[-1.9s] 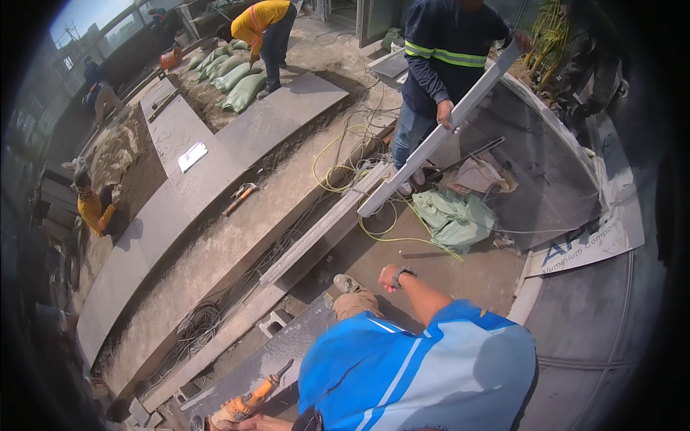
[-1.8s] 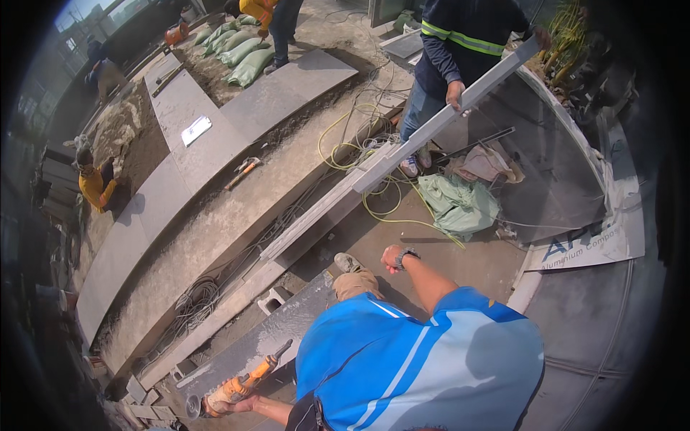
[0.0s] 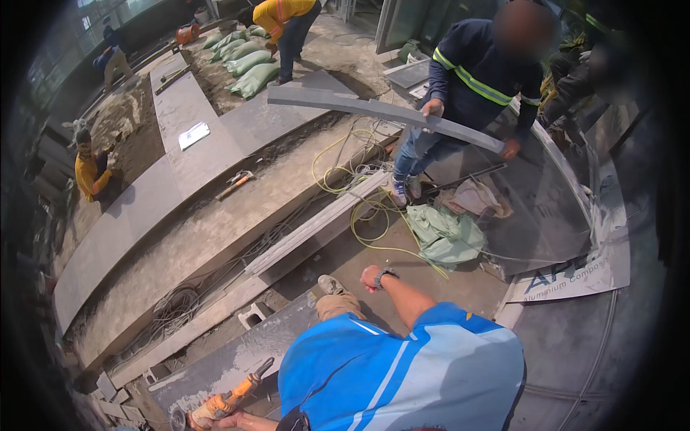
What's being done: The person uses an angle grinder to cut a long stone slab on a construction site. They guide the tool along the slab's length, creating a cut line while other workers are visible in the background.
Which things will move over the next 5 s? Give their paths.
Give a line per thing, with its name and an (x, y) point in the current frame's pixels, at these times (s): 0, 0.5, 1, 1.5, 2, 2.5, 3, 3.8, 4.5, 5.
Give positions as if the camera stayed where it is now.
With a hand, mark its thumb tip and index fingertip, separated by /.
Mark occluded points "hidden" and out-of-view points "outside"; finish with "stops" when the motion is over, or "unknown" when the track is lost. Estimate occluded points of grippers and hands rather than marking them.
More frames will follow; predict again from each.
orange angle grinder: hidden (220, 406) (228, 409) (231, 412) (233, 413) (224, 394) (244, 365) (214, 395) (219, 403) (220, 402)
right hand: (361, 280)/(366, 288) (363, 279)/(367, 286) (369, 276)/(368, 277) (374, 268)/(368, 267) (364, 264)/(357, 259) (382, 170)/(385, 156) (402, 194)/(378, 199) (392, 200)/(369, 206) (404, 107)/(416, 95) (416, 95)/(414, 97)

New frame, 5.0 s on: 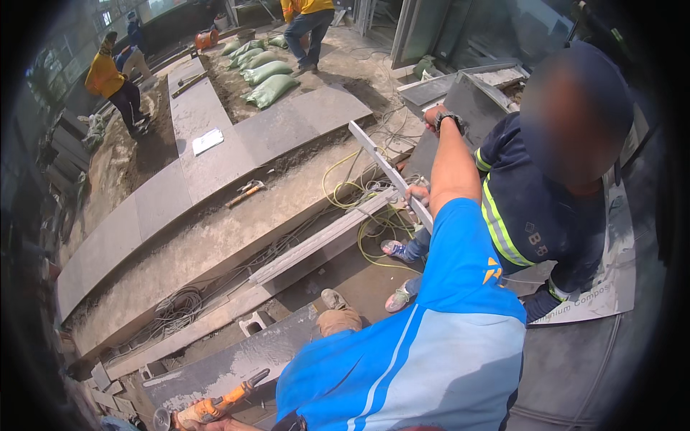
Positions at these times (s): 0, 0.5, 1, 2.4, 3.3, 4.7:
orange angle grinder: (214, 407) (215, 407) (216, 406) (260, 378) (227, 371) (225, 373)
right hand: (427, 120)/(425, 122) (368, 158)/(369, 157) (344, 283)/(345, 283) (282, 379)/(263, 367) (240, 377)/(229, 363) (233, 381)/(226, 367)

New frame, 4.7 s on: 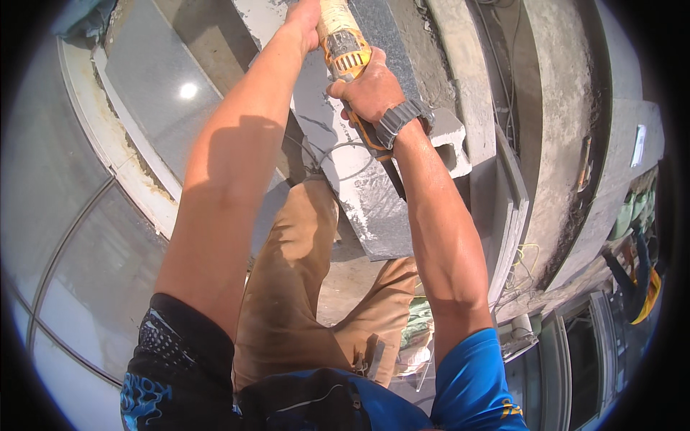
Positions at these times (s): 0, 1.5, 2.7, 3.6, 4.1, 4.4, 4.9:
orange angle grinder: (345, 48) (348, 56) (352, 61) (352, 51) (356, 61) (360, 77) (356, 65)
left hand: outside outside/(338, 0) outside/(339, 5) outside outside/(341, 5) (326, 4)/(341, 18) outside/(336, 6)
right hand: (331, 89)/(367, 61) (335, 98)/(372, 69) (340, 106)/(376, 75) (340, 93)/(373, 68) (345, 107)/(379, 77) (347, 124)/(383, 92) (343, 111)/(377, 85)

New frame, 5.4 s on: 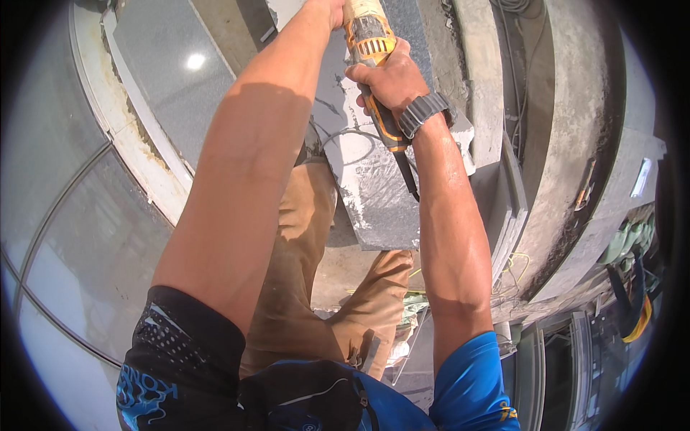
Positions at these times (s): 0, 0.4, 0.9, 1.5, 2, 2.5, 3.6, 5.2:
orange angle grinder: (368, 30) (375, 56) (375, 56) (374, 48) (378, 74) (376, 62) (379, 61) (375, 55)
left hand: outside outside outside outside outside/(360, 7) outside (311, 267)/(290, 236) (314, 246)/(300, 230)
right hand: (351, 71)/(387, 55) (357, 101)/(396, 76) (357, 100)/(395, 78) (357, 90)/(394, 69) (362, 122)/(400, 93) (359, 107)/(396, 80) (366, 111)/(399, 83) (362, 100)/(397, 72)

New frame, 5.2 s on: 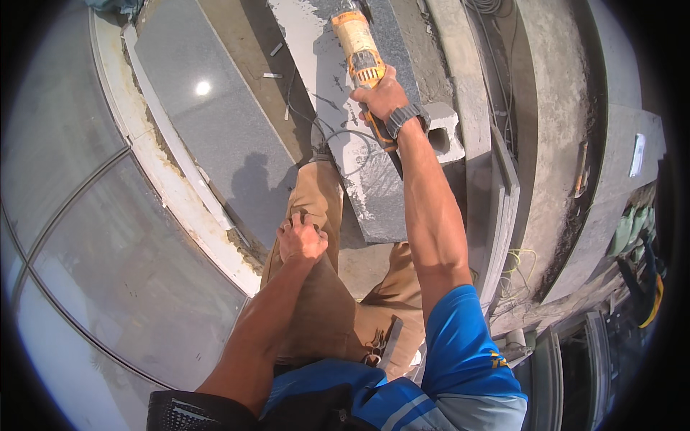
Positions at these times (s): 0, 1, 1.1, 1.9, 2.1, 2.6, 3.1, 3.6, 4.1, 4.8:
orange angle grinder: (362, 58) (368, 78) (367, 77) (358, 41) (360, 46) (367, 64) (370, 71) (365, 59) (361, 44) (370, 71)
right hand: (354, 94)/(382, 72) (358, 114)/(386, 87) (358, 114)/(386, 88) (346, 76)/(374, 58) (350, 82)/(377, 63) (358, 102)/(385, 77) (360, 110)/(387, 85) (355, 96)/(381, 78) (350, 76)/(376, 63) (360, 107)/(386, 87)

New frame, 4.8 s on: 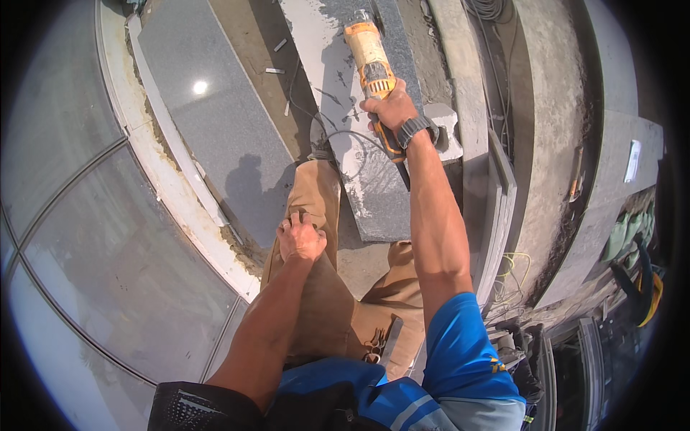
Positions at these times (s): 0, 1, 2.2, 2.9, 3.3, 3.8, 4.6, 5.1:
orange angle grinder: (373, 68) (367, 49) (375, 75) (369, 58) (365, 42) (371, 61) (373, 64) (365, 43)
right hand: (363, 103)/(389, 85) (355, 80)/(381, 68) (364, 112)/(389, 95) (357, 92)/(382, 79) (353, 72)/(379, 62) (359, 96)/(384, 82) (361, 99)/(385, 85) (353, 74)/(379, 63)

